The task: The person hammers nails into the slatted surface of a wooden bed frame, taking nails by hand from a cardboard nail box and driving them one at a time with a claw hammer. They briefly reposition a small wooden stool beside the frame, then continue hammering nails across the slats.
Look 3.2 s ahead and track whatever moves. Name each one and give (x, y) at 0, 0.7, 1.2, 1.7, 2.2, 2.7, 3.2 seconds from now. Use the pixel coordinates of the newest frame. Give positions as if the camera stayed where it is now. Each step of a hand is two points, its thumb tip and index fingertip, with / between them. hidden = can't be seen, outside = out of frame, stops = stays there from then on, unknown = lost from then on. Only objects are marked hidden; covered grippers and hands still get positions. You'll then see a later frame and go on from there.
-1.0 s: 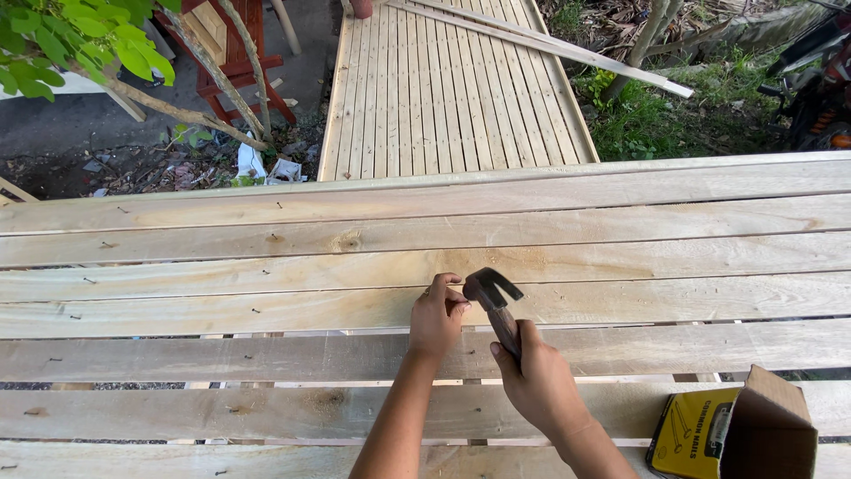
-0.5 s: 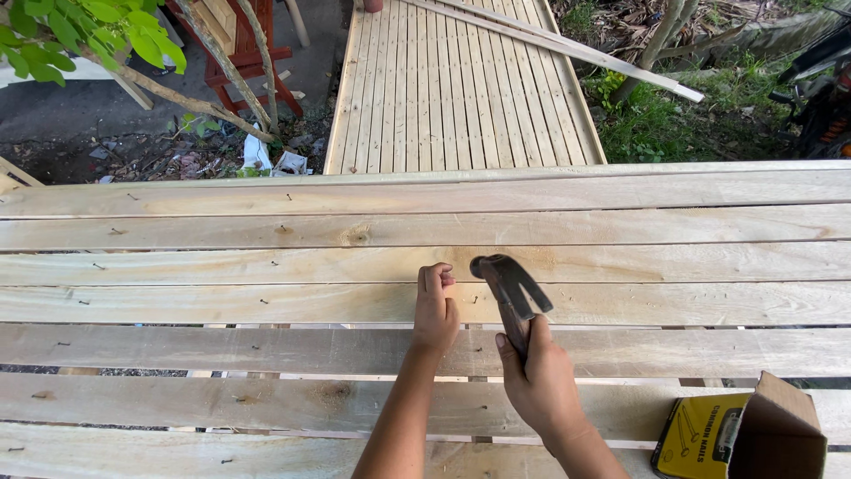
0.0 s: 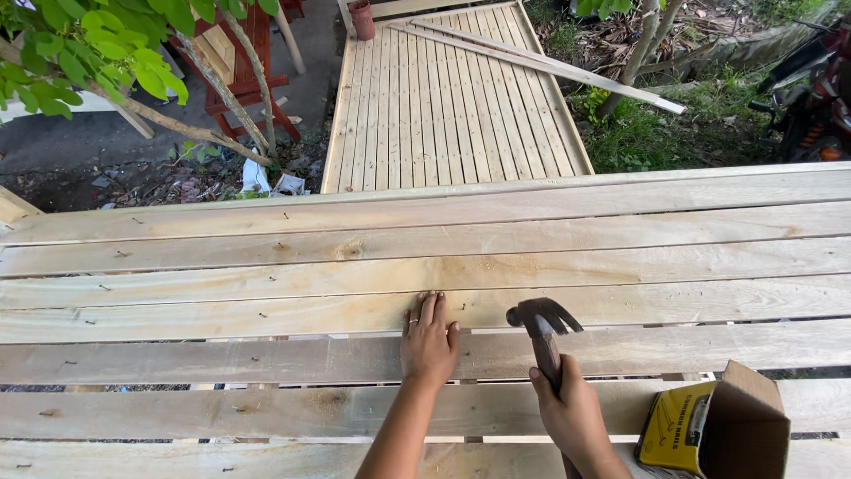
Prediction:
claw hammer with wooden handle: (548, 359) (615, 325) stops
left hand: (455, 325)/(439, 293) (444, 316)/(435, 291) (444, 312)/(433, 296) (443, 306)/(435, 297) (448, 313)/(432, 279) (544, 350)/(559, 331) (661, 376)/(658, 373)
right hand: (534, 369)/(547, 369) (562, 314)/(578, 283) (498, 308)/(502, 294) (494, 301)/(500, 289) (487, 320)/(497, 294) (596, 379)/(589, 350) (752, 437)/(747, 422)

